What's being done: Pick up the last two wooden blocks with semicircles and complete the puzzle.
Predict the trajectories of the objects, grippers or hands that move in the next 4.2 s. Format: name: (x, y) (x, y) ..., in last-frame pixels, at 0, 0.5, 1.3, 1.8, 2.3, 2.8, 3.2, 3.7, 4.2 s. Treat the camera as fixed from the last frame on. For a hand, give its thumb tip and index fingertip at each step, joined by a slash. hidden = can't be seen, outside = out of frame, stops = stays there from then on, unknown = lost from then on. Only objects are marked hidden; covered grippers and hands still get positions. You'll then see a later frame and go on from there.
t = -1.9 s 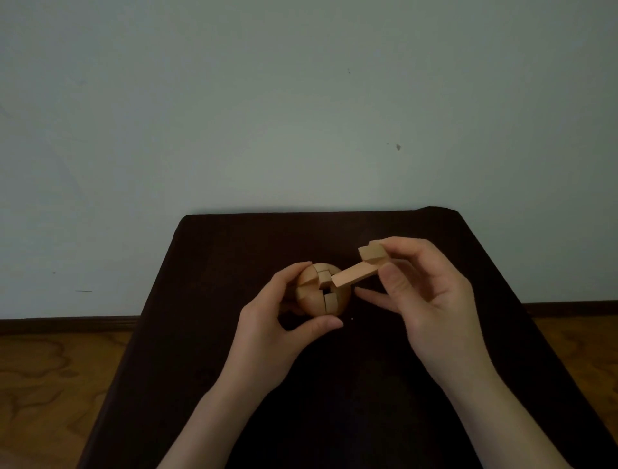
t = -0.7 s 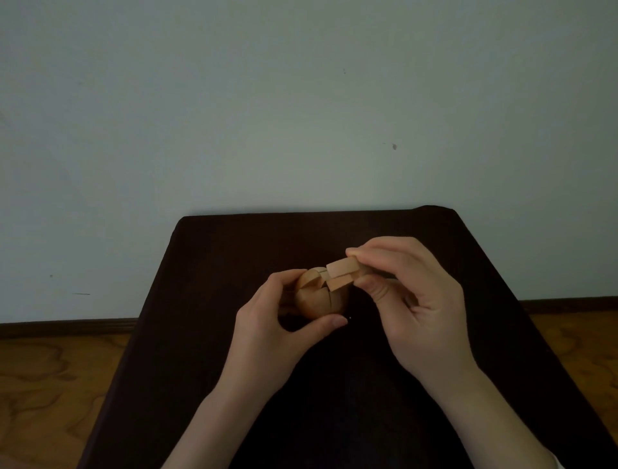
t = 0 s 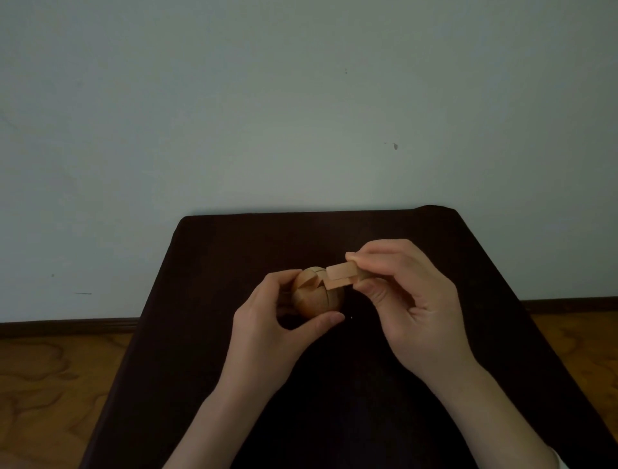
wooden puzzle ball: (318, 293) (326, 297) (317, 293) (317, 286) (309, 277) (310, 276) (311, 278) (312, 276) (316, 280)
T-shaped wooden block with semicircular head: (344, 274) (356, 270) (345, 282) (360, 264) (366, 270) (362, 294) (353, 303) (352, 308) (352, 308)
left hand: (343, 326)/(313, 272) (353, 335)/(323, 276) (347, 332)/(313, 273) (343, 327)/(314, 261) (334, 318)/(306, 246) (327, 314)/(307, 249) (327, 315)/(307, 249) (331, 311)/(307, 245) (336, 316)/(312, 249)
right hand: (360, 272)/(347, 254) (370, 265)/(359, 245) (361, 274)/(346, 254) (378, 260)/(364, 239) (377, 262)/(364, 244) (365, 282)/(354, 279) (357, 292)/(347, 285) (333, 270)/(317, 270) (325, 287)/(312, 274)

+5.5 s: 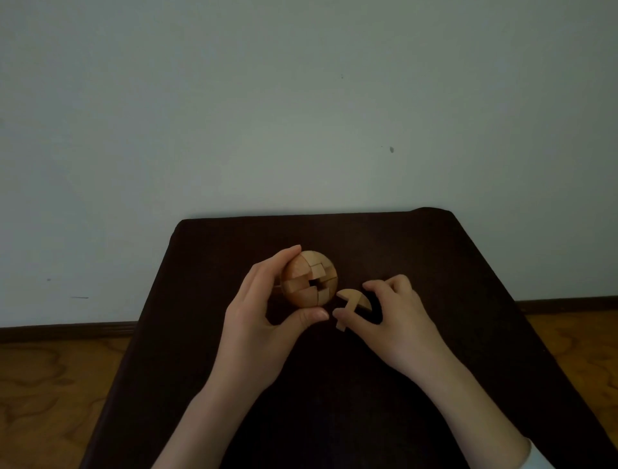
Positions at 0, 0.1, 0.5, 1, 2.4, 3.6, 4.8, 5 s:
T-shaped wooden block with semicircular head: (352, 305) (352, 305) (346, 305) (359, 260) (329, 276) (348, 273) (342, 275) (342, 275)
left hand: (328, 317)/(306, 246) (327, 317)/(307, 248) (324, 316)/(302, 248) (319, 316)/(304, 250) (330, 316)/(303, 248) (341, 321)/(312, 258) (329, 312)/(306, 248) (327, 308)/(305, 246)
right hand: (333, 309)/(360, 274) (329, 313)/(351, 280) (340, 296)/(345, 285) (376, 259)/(366, 236) (349, 274)/(336, 251) (355, 267)/(346, 238) stops

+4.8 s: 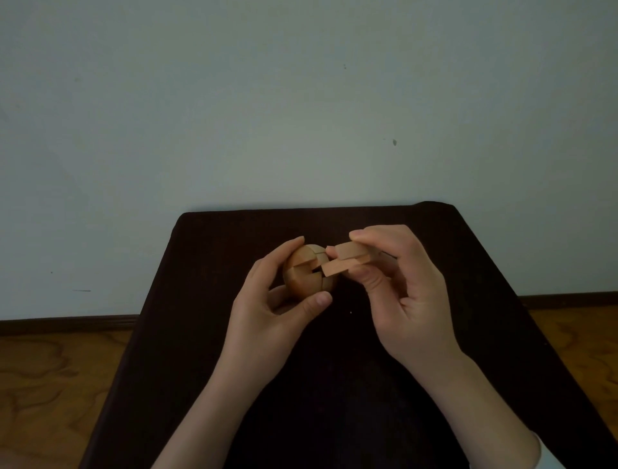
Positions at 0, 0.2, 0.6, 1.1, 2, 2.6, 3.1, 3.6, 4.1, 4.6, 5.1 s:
wooden puzzle ball: (310, 272) (311, 270) (314, 276) (318, 279) (301, 267) (310, 270) (319, 271) (317, 269) (319, 283) (326, 287) (324, 289)
T-shaped wooden block with semicircular head: (348, 258) (348, 257) (346, 262) (345, 262) (336, 260) (325, 270) (325, 277) (324, 283) hidden hidden hidden
left hand: (331, 304)/(308, 240) (329, 300)/(307, 238) (334, 306)/(312, 246) (333, 306)/(316, 248) (322, 295)/(300, 235) (323, 302)/(309, 241) (321, 301)/(309, 238) (318, 284)/(306, 240) (312, 289)/(313, 264) (314, 299)/(312, 262) (317, 297)/(309, 255)
right hand: (355, 260)/(349, 230) (355, 259)/(351, 229) (357, 262)/(356, 233) (357, 261)/(350, 232) (332, 267)/(338, 227) (339, 261)/(309, 255) (335, 275)/(316, 252) (334, 283)/(320, 250) (327, 288)/(321, 263) (330, 297)/(329, 262) (332, 292)/(333, 252)

